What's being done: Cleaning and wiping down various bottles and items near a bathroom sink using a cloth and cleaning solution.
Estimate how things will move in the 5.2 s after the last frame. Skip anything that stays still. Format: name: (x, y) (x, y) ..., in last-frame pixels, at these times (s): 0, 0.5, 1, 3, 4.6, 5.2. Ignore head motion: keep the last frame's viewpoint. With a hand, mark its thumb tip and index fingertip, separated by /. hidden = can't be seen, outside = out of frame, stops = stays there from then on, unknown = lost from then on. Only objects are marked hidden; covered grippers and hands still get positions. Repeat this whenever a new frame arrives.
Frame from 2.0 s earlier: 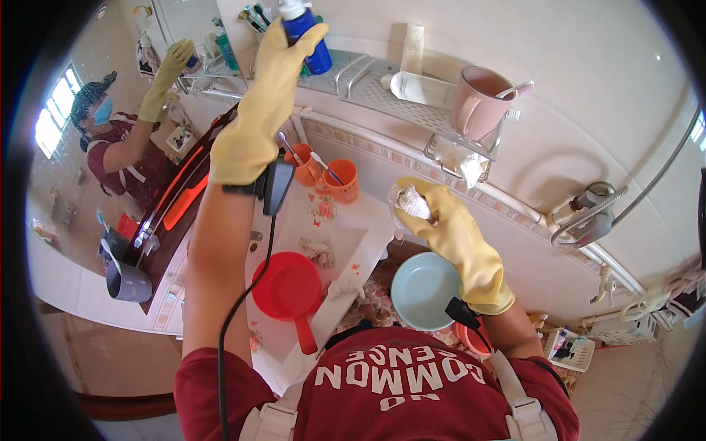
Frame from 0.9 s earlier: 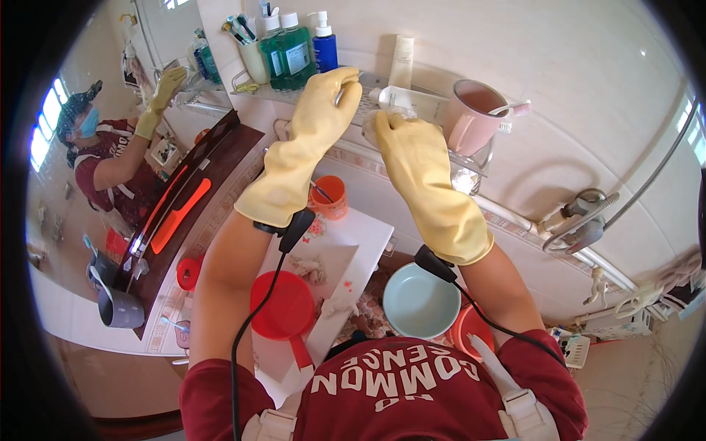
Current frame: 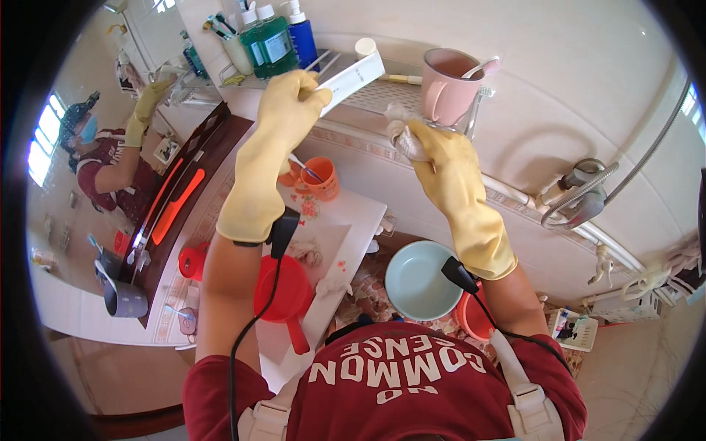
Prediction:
large white tube with narrow cap: (349, 82) (349, 96) (343, 155) (290, 182) (275, 199) (337, 218)
crumpled white cloth: (405, 137) (388, 134) (367, 186) (371, 236) (346, 332) (402, 218)
left hand: (329, 92)/(318, 86) (332, 118)/(324, 115) (342, 179)/(341, 179) (272, 171)/(279, 158) (274, 175)/(285, 161) (332, 204)/(349, 193)
right hand: (420, 154)/(414, 128) (392, 156)/(392, 127) (368, 198)/(368, 171) (368, 236)/(364, 228) (365, 335)/(359, 321) (390, 229)/(385, 201)

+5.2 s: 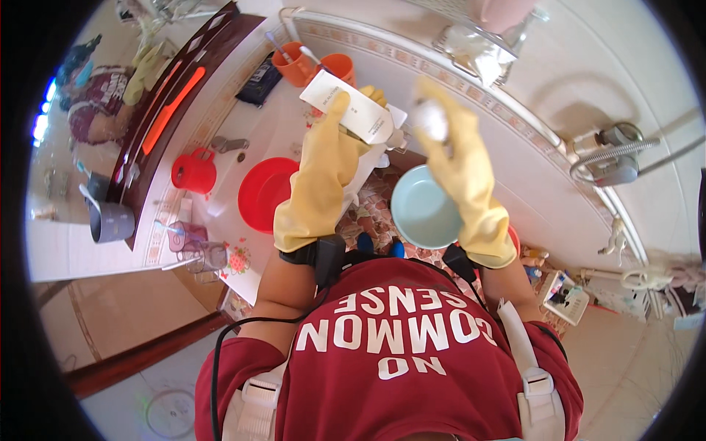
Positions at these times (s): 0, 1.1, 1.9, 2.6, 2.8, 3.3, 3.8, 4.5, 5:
large white tube with narrow cap: (351, 109) (357, 126) (340, 111) (369, 129) (379, 160) (382, 165) (377, 149) (368, 125) (370, 125)
crumpled white cloth: (429, 120) (438, 149) (429, 142) (410, 104) (377, 117) (410, 106) (437, 109) (445, 117) (394, 144)
left hand: (345, 99)/(366, 91) (348, 108)/(374, 108) (357, 106)/(374, 89) (389, 135)/(398, 128) (390, 158)/(403, 147) (390, 180)/(407, 169) (390, 163)/(407, 156) (381, 122)/(399, 116) (380, 128)/(398, 130)
right hand: (413, 132)/(412, 98) (431, 163)/(440, 136) (409, 143)/(410, 125) (408, 110)/(398, 93) (388, 120)/(381, 105) (403, 114)/(406, 98) (420, 119)/(422, 104) (429, 121)/(435, 104) (408, 178)/(392, 176)

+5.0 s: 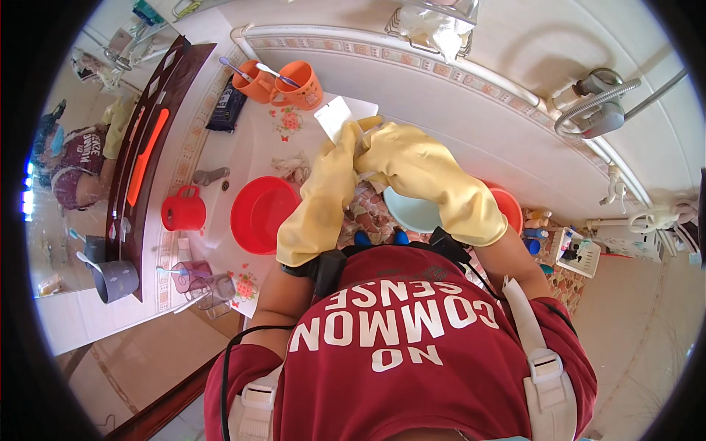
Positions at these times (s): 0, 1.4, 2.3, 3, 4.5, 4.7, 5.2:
large white tube with narrow cap: (341, 126) (338, 121) (320, 118) (362, 143) outside outside outside
crumpled white cloth: (368, 140) (370, 136) (404, 112) (432, 112) (424, 108) (434, 113) (426, 117)
left hand: (351, 127)/(370, 124) (345, 109)/(370, 102) (301, 102)/(338, 83) (302, 110)/(328, 107) outside outside outside
right hand: (390, 170)/(374, 172) (392, 144)/(377, 140) (391, 121)/(389, 89) (413, 129)/(405, 95) (403, 105)/(403, 92) (412, 112)/(411, 99) (406, 117)/(403, 107)

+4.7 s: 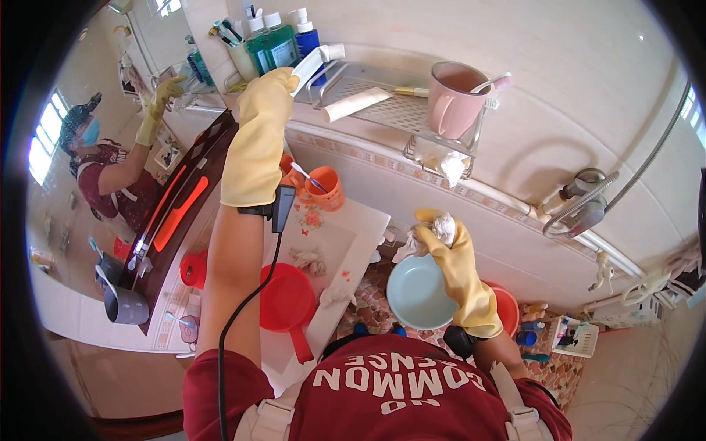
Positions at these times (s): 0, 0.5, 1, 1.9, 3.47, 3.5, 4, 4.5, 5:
large white tube with narrow cap: (308, 68) (326, 70) (353, 237) (353, 237) (353, 237) (353, 237) (353, 237) (353, 237) (371, 218)
slim cream tube: (356, 104) (356, 104) (356, 104) (347, 115) (312, 206) (313, 210) (328, 227) (336, 227) (318, 220)
crumpled white cloth: (438, 230) (431, 234) (431, 234) (415, 239) (373, 257) (372, 258) (388, 239) (375, 232) (354, 234)
left hand: (291, 80)/(292, 76) (310, 71)/(310, 67) (344, 96)/(332, 94) (329, 134)/(325, 111) (307, 225)/(309, 221) (310, 230)/(313, 226) (324, 243)/(327, 242) (328, 243)/(332, 242) (313, 242)/(319, 240)
right hand: (420, 230)/(421, 218) (415, 234)/(413, 224) (415, 234)/(412, 225) (399, 240)/(396, 228) (362, 238)/(368, 238) (361, 238)/(369, 237) (377, 233)/(384, 235) (367, 229)/(373, 223) (358, 241)/(361, 227)

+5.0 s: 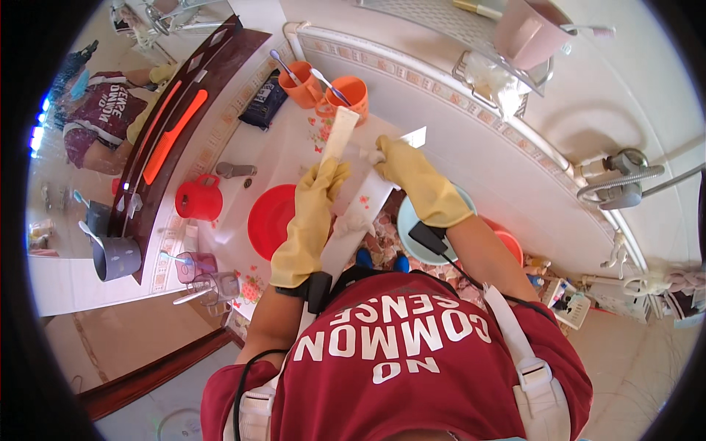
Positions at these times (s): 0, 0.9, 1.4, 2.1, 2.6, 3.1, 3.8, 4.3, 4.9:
large white tube with narrow cap: (406, 141) outside outside (432, 7) stops
slim cream tube: (338, 139) (315, 136) (310, 134) (376, 153) (391, 162) (385, 155) (369, 167) (280, 226) hidden
crumpled white cloth: (375, 157) outside outside (387, 100) (414, 112) (405, 156) (393, 141) (295, 204) hidden
left hand: (329, 164)/(335, 162) (306, 164)/(319, 158) (305, 163)/(318, 159) (372, 171)/(385, 174) (380, 184)/(391, 183) (382, 180)/(369, 157) (382, 205)/(379, 203) (283, 239)/(271, 239) (295, 237)/(295, 231)
right hand: (378, 164)/(383, 149) outside (399, 9)/(413, 3) (368, 114)/(378, 92) (390, 119)/(390, 104) (392, 151)/(390, 135) (369, 145)/(382, 122) (288, 210)/(285, 183) (306, 226)/(309, 210)

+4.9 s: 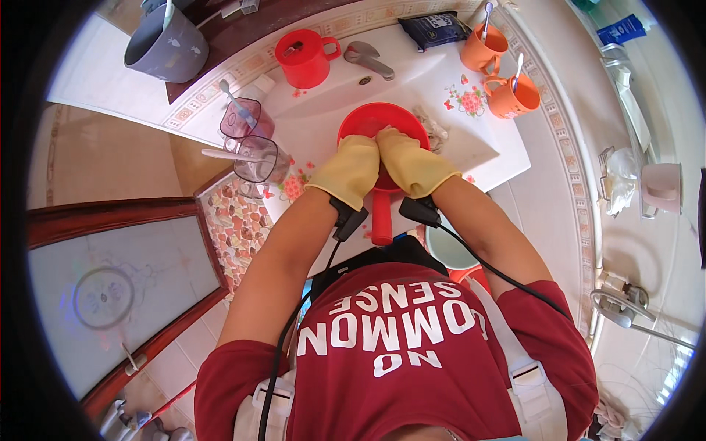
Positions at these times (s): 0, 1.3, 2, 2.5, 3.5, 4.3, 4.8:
slim cream tube: hidden (401, 116) (417, 119) (408, 115) (407, 111) (395, 101) (403, 100)
crumpled white cloth: hidden (424, 117) (446, 105) (444, 111) (435, 114) stops
left hand: (373, 155)/(376, 150) (407, 142)/(405, 129) (420, 142)/(415, 141) (411, 141)/(399, 130) (409, 140)/(398, 107) (394, 129)/(382, 108) (401, 127)/(389, 107)
right hand: (379, 151)/(389, 139) (436, 99)/(426, 99) (449, 85)/(439, 81) (457, 89)/(444, 91) (422, 115)/(418, 94) (466, 104)/(442, 97) (463, 101)/(435, 91)

